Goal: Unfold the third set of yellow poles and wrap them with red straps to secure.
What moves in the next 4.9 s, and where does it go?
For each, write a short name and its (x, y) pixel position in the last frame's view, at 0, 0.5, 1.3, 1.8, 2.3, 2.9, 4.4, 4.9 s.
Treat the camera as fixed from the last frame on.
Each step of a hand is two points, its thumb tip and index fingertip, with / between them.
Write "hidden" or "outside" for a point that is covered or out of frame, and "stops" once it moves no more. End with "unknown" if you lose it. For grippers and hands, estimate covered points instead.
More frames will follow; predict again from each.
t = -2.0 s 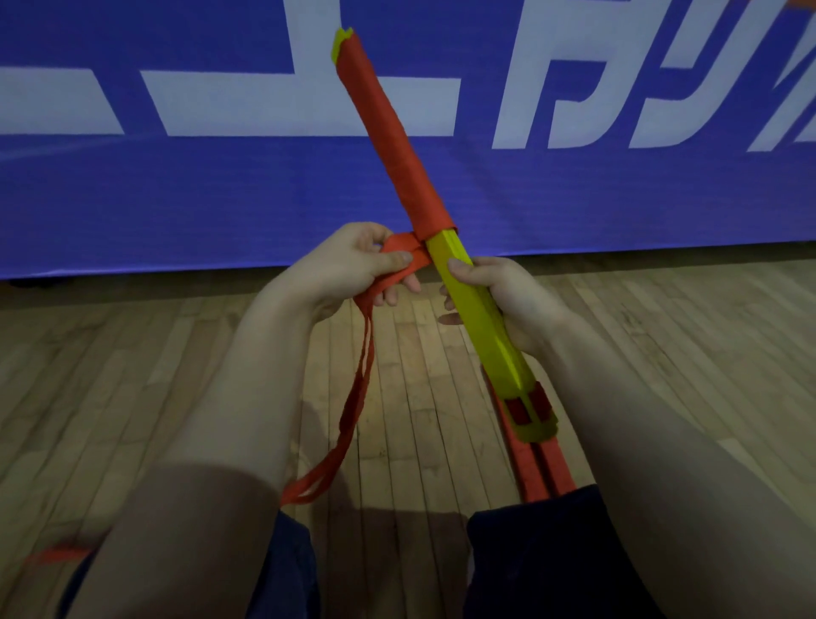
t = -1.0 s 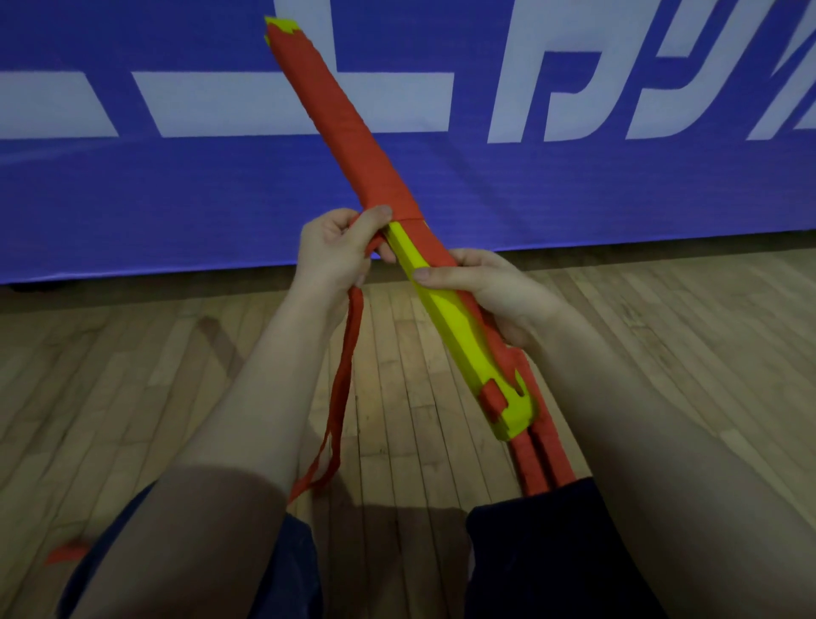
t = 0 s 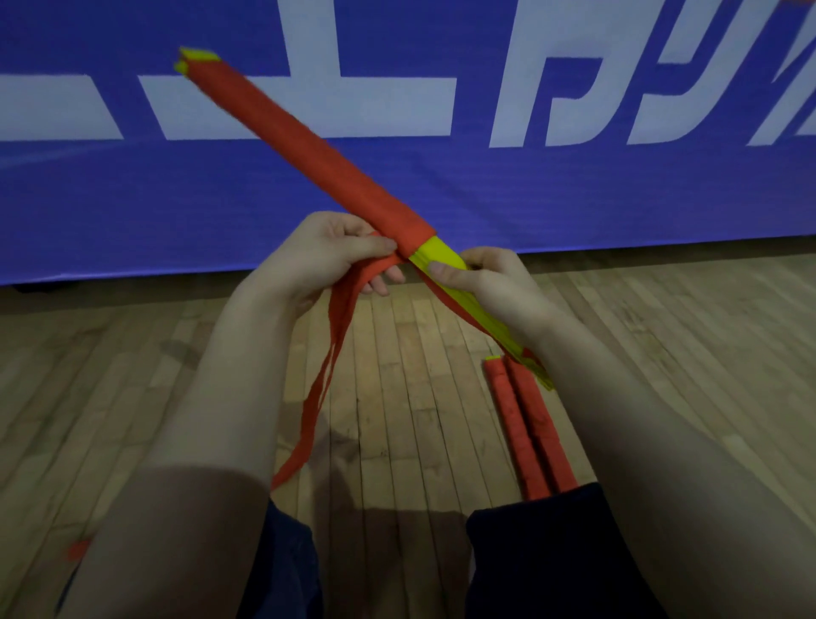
yellow pole bundle with red straps: (389, 221) (429, 210) (385, 235) (380, 220) (447, 185) (408, 201) (374, 187) (369, 196)
left hand: (391, 245)/(390, 261) (399, 250)/(401, 261) (420, 235)/(418, 269) (396, 237)/(399, 255) (392, 242)/(389, 253) (401, 234)/(412, 270) (389, 240)/(386, 258) (392, 244)/(400, 254)
right hand: (427, 265)/(444, 283) (427, 253)/(428, 277) (429, 283)/(439, 263) (409, 327)/(388, 325) (477, 230)/(435, 265) (437, 272)/(443, 286) (434, 307)/(417, 232) (418, 272)/(435, 273)

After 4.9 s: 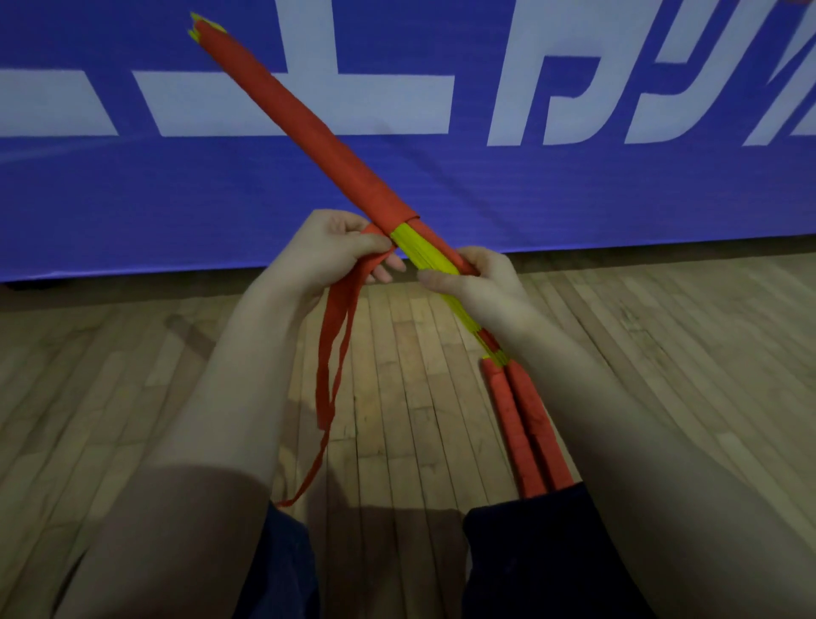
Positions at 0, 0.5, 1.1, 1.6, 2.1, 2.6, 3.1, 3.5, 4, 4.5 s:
yellow pole bundle with red straps: (367, 194) (352, 214) (344, 200) (373, 182) (415, 167) (381, 179) (355, 188) (369, 182) (400, 164) (353, 162)
left hand: (391, 242)/(398, 252) (398, 196)/(399, 244) (393, 249)/(402, 255) (391, 228)/(409, 258) (402, 251)/(404, 278) (407, 248)/(415, 273) (398, 221)/(392, 252) (400, 218)/(402, 252) (393, 237)/(391, 263) (402, 239)/(421, 256)
right hand: (416, 270)/(433, 271) (431, 291)/(441, 262) (409, 291)/(394, 326) (431, 278)/(442, 303) (434, 265)/(449, 279) (429, 272)/(450, 270) (408, 284)/(408, 270) (421, 308)/(400, 292) (439, 274)/(440, 275) (434, 269)/(449, 250)

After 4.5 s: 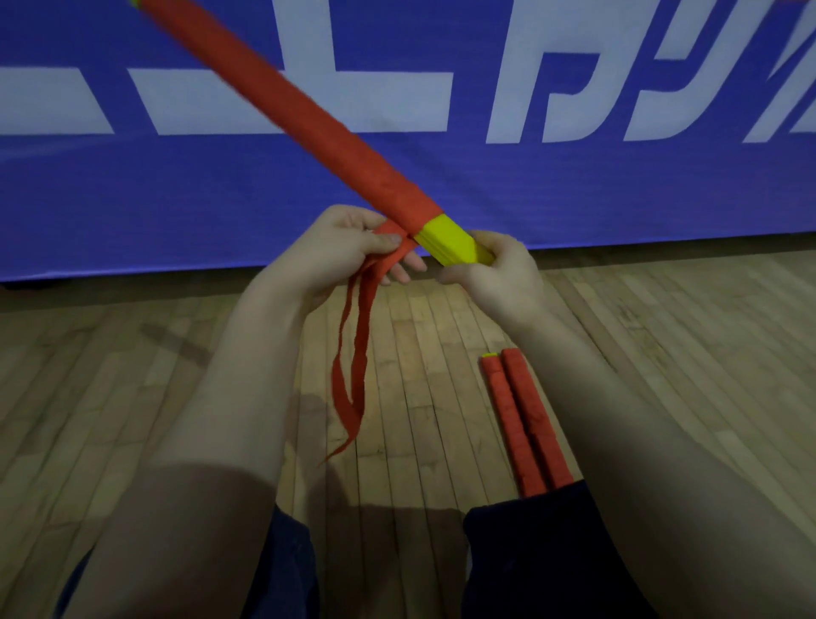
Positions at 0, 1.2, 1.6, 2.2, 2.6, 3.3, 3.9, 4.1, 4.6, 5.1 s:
yellow pole bundle with red straps: (351, 160) (387, 155) (406, 175) (354, 188) (344, 183) (385, 160) (379, 154) (391, 141) (345, 167) (364, 201)
left hand: (400, 237)/(419, 255) (386, 245)/(376, 252) (394, 252)/(387, 274) (405, 213)/(412, 259) (387, 217)/(385, 253) (387, 206)/(388, 249) (395, 231)/(396, 255) (406, 236)/(399, 251) (414, 224)/(419, 262) (404, 238)/(400, 261)
right hand: (433, 267)/(448, 248) (430, 287)/(449, 268) (446, 285)/(461, 268) (421, 263)/(439, 272) (424, 254)/(416, 267) (426, 246)/(433, 275) (447, 246)/(465, 239) (452, 240)/(473, 229) (444, 270)/(471, 268) (418, 284)/(429, 285)

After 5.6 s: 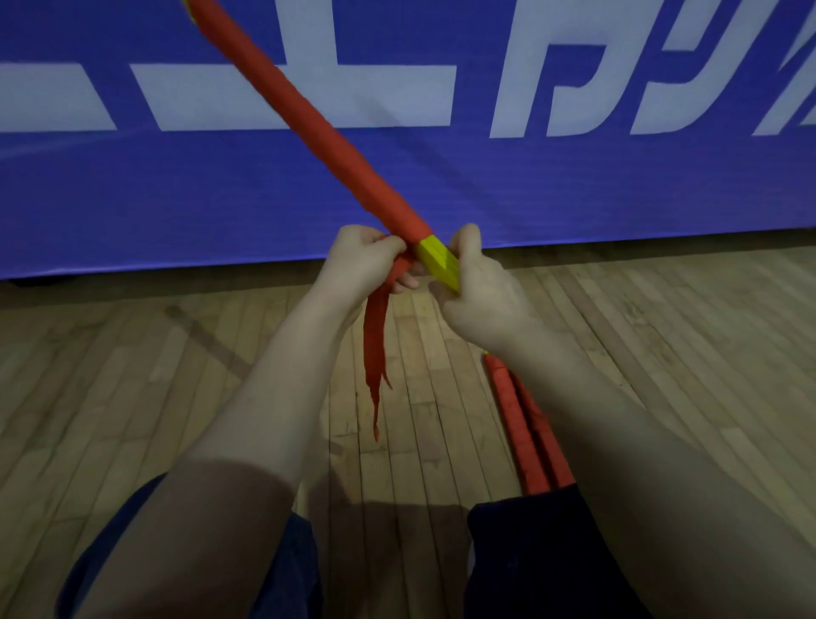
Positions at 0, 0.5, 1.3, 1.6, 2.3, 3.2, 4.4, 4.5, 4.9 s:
yellow pole bundle with red straps: (354, 172) (342, 173) (438, 130) (427, 150) (351, 213) (282, 198) (406, 146) (413, 146) (408, 165)
left hand: (403, 243)/(417, 260) (412, 237)/(410, 248) (407, 230)/(410, 248) (421, 238)/(429, 261) (395, 206)/(395, 251) (402, 218)/(414, 239) (418, 219)/(426, 249) (421, 219)/(432, 245) (414, 232)/(428, 264)
right hand: (435, 281)/(454, 258) (400, 275)/(420, 246) (454, 242)/(471, 250) (452, 260)/(469, 258) (423, 288)/(444, 253) (434, 232)/(446, 229) (451, 228)/(454, 235) (450, 235)/(457, 237) (429, 265)/(428, 238)

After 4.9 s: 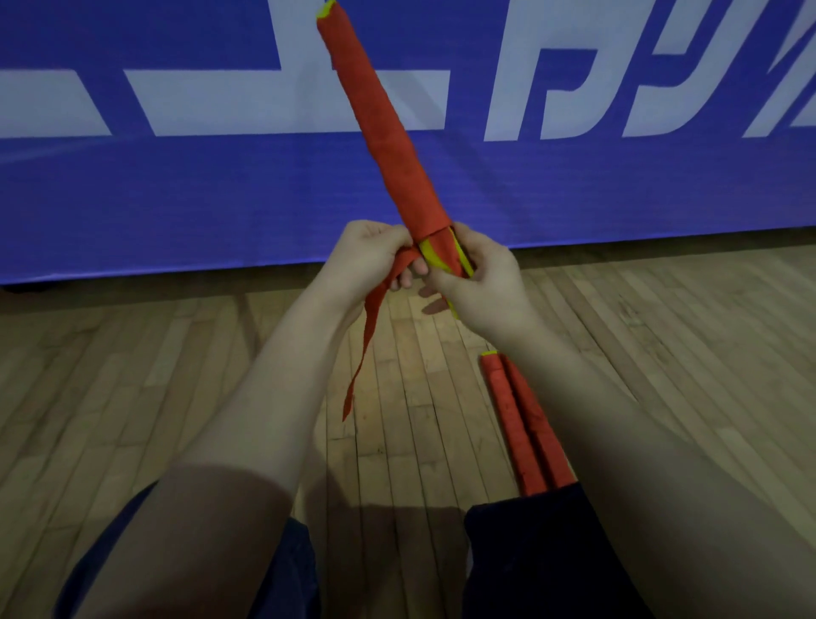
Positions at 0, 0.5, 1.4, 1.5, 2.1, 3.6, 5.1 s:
yellow pole bundle with red straps: (402, 170) (338, 155) (368, 160) (369, 156) (388, 199) (460, 329) (486, 344)
left hand: (408, 236)/(423, 267) (422, 210)/(408, 249) (436, 227)/(405, 287) (438, 214)/(408, 279) (429, 239)/(401, 291) (416, 286)/(409, 285) (448, 240)/(426, 260)
right hand: (423, 268)/(423, 242) (394, 284)/(412, 241) (435, 296)/(426, 229) (444, 287)/(428, 220) (438, 247)/(412, 245) (416, 307)/(425, 266) (434, 297)/(429, 285)

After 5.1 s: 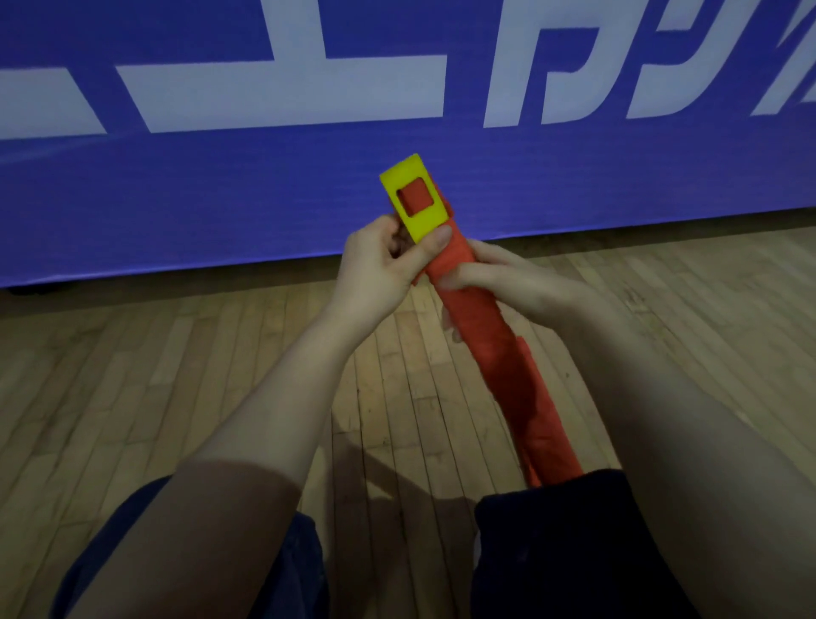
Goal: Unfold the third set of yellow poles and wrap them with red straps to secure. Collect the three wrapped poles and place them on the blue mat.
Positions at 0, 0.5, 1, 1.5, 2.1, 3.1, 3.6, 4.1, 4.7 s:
yellow pole bundle with red straps: (487, 334) (480, 340) (484, 335) (507, 315) (473, 218) (593, 290) (569, 400) (537, 430) (535, 435)
left hand: (445, 229)/(424, 250) (442, 236)/(438, 237) (365, 187)/(402, 287) (438, 332)/(441, 369) (439, 258)/(459, 292) (495, 296)/(528, 330) (558, 398)/(541, 410) (560, 446)/(527, 455) (553, 452)/(520, 466)
right hand: (433, 288)/(428, 275) (396, 294)/(401, 261) (412, 344)/(415, 320) (422, 376)/(433, 332) (458, 251)/(446, 293) (602, 324)/(628, 334) (584, 453)/(603, 459) (546, 482)/(567, 490) (558, 486)/(567, 502)

